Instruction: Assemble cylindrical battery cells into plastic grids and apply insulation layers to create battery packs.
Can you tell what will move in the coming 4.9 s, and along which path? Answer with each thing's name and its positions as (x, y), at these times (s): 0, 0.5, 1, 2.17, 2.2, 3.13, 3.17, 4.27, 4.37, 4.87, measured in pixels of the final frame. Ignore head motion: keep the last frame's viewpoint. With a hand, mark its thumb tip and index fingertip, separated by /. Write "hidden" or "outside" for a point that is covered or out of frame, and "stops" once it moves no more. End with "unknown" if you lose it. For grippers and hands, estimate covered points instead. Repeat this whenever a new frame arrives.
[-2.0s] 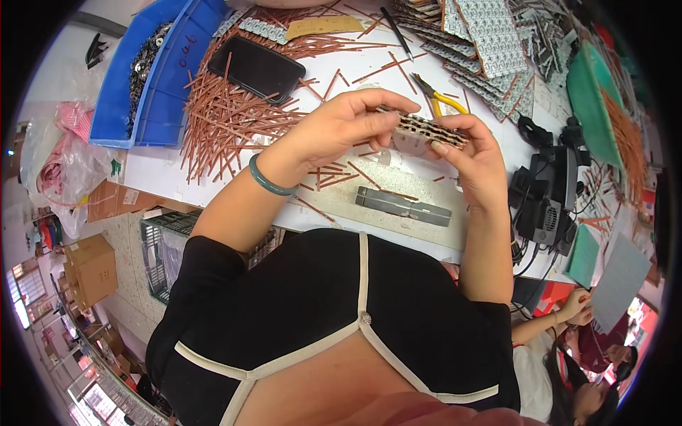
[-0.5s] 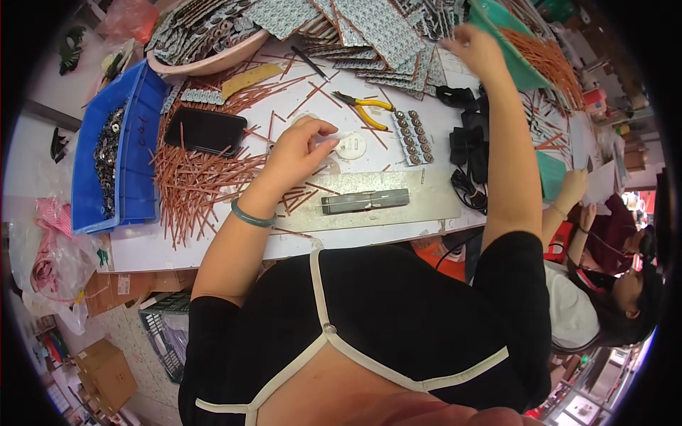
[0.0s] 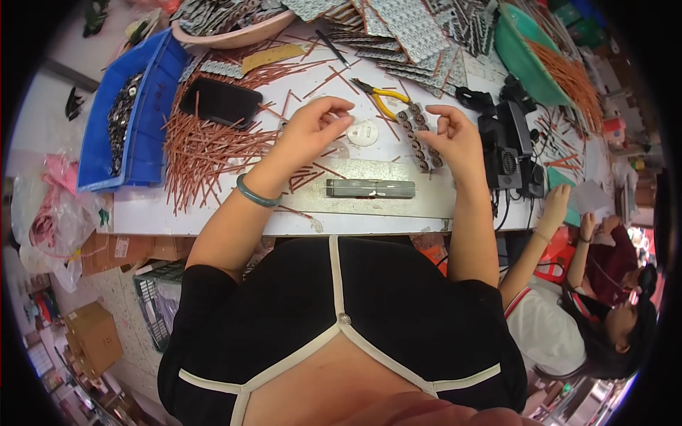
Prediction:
two-row board strips with round cells: (420, 137) (393, 148) (387, 150) (371, 139) (371, 138) (371, 129) (370, 130) (368, 137) (371, 141) (488, 72)
left hand: (353, 124)/(352, 112) (370, 148)/(389, 129) (374, 137)/(380, 143) (354, 145)/(358, 128) (352, 145)/(356, 128) (355, 139)/(365, 117) (353, 137)/(364, 119) (352, 117)/(371, 130) (349, 117)/(367, 131) (361, 145)/(358, 138)
right hand: (417, 140)/(430, 110) (399, 156)/(403, 137) (400, 144)/(400, 136) (383, 146)/(390, 135) (384, 147)/(389, 136) (386, 160)/(392, 120) (385, 161)/(390, 121) (387, 150)/(383, 128) (392, 153)/(387, 136) (498, 77)/(504, 69)

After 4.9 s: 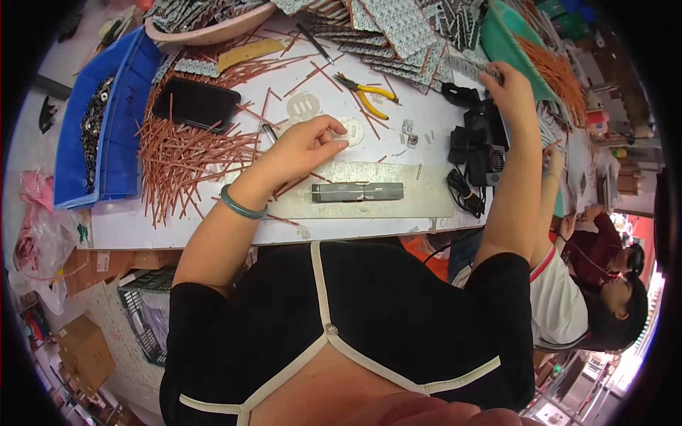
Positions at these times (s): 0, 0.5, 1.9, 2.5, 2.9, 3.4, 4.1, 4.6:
two-row board strips with round cells: (474, 69) (361, 146) hidden hidden hidden hidden hidden hidden
silver circuit panel with round cells: (400, 27) (400, 27) (400, 27) (400, 27) (400, 27) (400, 27) (387, 8) (375, 166)
small silver board scrap: (407, 127) (407, 127) (407, 127) (406, 138) (457, 91) hidden hidden hidden
left hand: (344, 148)/(340, 140) (355, 159)/(363, 134) (345, 157)/(344, 129) (340, 153)/(340, 137) (342, 161)/(343, 143) (342, 163)/(345, 145) (342, 166)/(345, 149) (341, 168)/(335, 149)
right hand: (483, 74)/(489, 65) (387, 156)/(378, 139) (503, 60)/(507, 53) (413, 146)/(405, 136) (457, 102)/(455, 91) (412, 157)/(418, 144) (419, 38)/(436, 27) (417, 155)/(427, 127)

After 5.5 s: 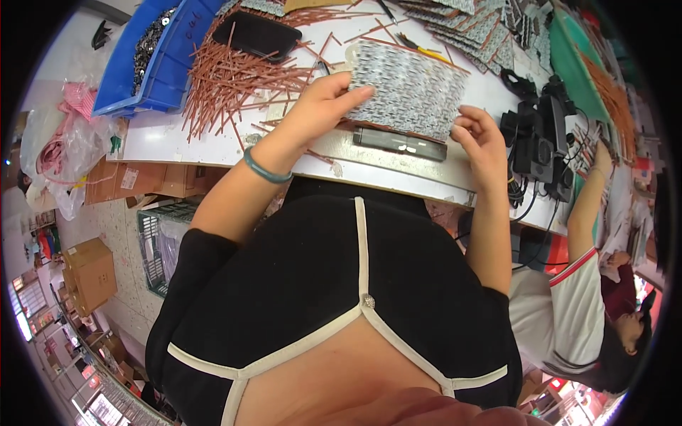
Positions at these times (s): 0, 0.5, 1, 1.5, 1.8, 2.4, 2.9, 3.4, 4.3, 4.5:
silver circuit panel with round cells: (407, 92) (395, 68) (362, 35) (417, 116) (408, 111) (419, 118) (414, 104) (416, 69) (411, 112) (403, 112)
left hand: (371, 89)/(376, 94) (354, 83)/(372, 85) (366, 86)/(374, 76) (387, 130)/(388, 110) (376, 130)/(374, 120) (380, 132)/(380, 121) (386, 115)/(382, 98) (373, 83)/(378, 69) (338, 72)/(369, 74) (354, 67)/(381, 64)
right hand: (449, 131)/(452, 118) (409, 101)/(402, 100) (400, 93)/(411, 61) (464, 138)/(464, 100) (449, 139)/(455, 132) (452, 148)/(460, 134) (442, 131)/(442, 129) (421, 108)/(417, 108) (450, 125)/(453, 99) (442, 121)/(444, 97)

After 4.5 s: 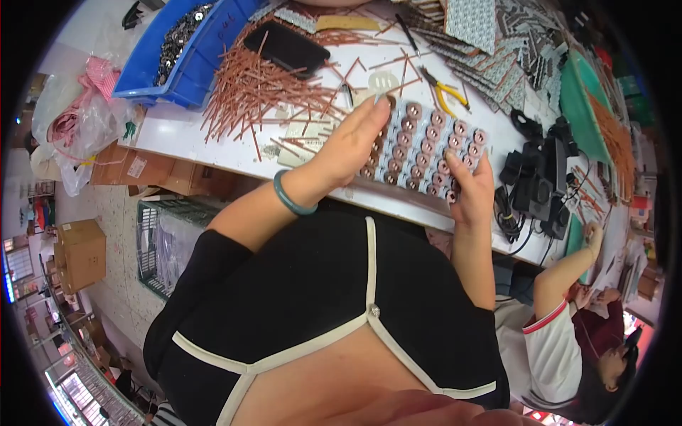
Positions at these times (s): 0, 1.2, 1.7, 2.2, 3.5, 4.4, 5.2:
silver circuit panel with round cells: (423, 149) (407, 157) (410, 151) (410, 149) (421, 126) (422, 121) (438, 151)
left hand: (381, 98)/(404, 96) (397, 125)/(415, 129) (401, 127)/(407, 117) (405, 131)/(419, 124) (399, 133)/(409, 109) (399, 123)/(412, 103) (418, 184)/(423, 163)
right hand: (453, 157)/(457, 133) (442, 143)/(423, 133) (438, 144)/(431, 130) (443, 125)/(428, 120) (436, 150)/(440, 124) (439, 140)/(445, 111) (452, 149)/(449, 114)

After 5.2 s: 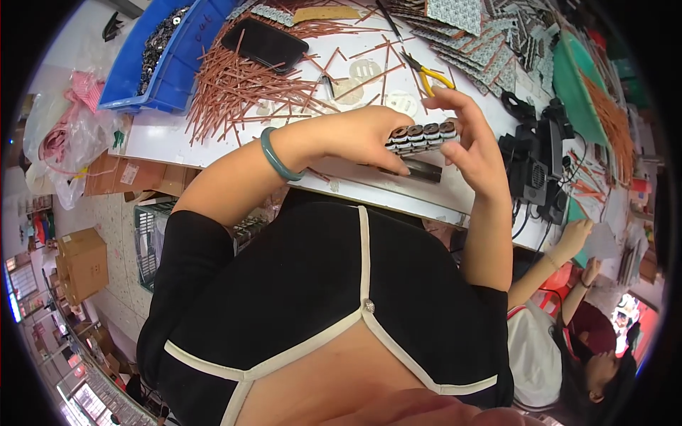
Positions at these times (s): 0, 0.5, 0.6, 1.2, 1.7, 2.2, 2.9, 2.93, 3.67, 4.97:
silver circuit panel with round cells: (422, 137) (412, 156) (414, 157) (421, 144) (531, 60) hidden hidden hidden hidden hidden
silver circuit panel with round cells: (455, 14) (455, 14) (455, 14) (455, 14) (455, 14) outside (423, 117) (418, 113) (419, 134) (417, 134)
left hand: (404, 173)/(408, 151) (415, 105)/(416, 168) (421, 116)/(416, 170) (436, 121)/(429, 160) (402, 127)/(407, 104) (400, 128)/(407, 111) (400, 100)/(409, 92) (393, 100)/(399, 89) (377, 138)/(368, 130) (377, 136)/(368, 133)
right hand: (436, 135)/(432, 98) (442, 122)/(431, 132) (450, 121)/(430, 134) (464, 119)/(440, 119) (553, 62)/(545, 64) (463, 16)/(483, 23) (485, 100)/(473, 77) (496, 115)/(472, 89) (446, 163)/(454, 154) (443, 160)/(445, 150)

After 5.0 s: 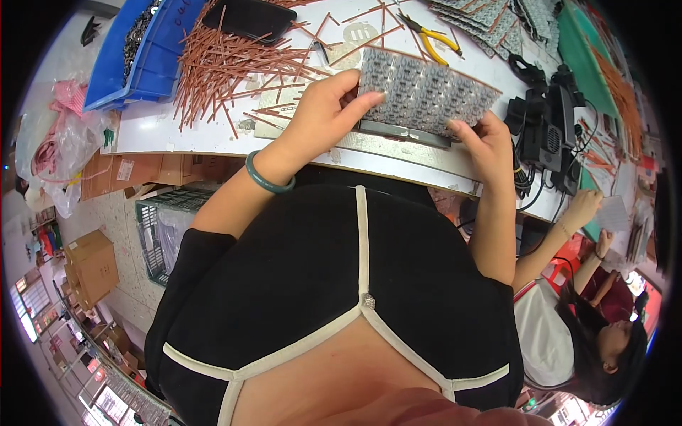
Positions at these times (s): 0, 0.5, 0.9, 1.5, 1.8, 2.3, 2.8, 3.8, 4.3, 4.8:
silver circuit panel with round cells: (424, 95) (404, 41) (381, 24) (419, 39) (402, 26) (427, 111) (422, 112) (376, 17) (417, 95) (424, 86)
thin brown edge strip: hidden (426, 85) (428, 53) hidden hidden hidden hidden hidden hidden hidden
left hand: (378, 102)/(368, 99) (360, 48)/(368, 42) (331, 43)/(353, 44) (369, 49)/(390, 52) (394, 82)/(402, 69) (377, 128)/(375, 114) (374, 119)/(356, 118) (333, 53)/(343, 43) (344, 63)/(349, 37) (355, 90)/(359, 67)
right hand: (452, 126)/(452, 115) (439, 91)/(433, 86) (401, 66)/(395, 66) (415, 76)/(413, 73) (422, 78)/(423, 50) (469, 128)/(475, 100) (453, 137)/(456, 128) (425, 76)/(440, 55) (461, 110)/(457, 79) (465, 114)/(467, 88)

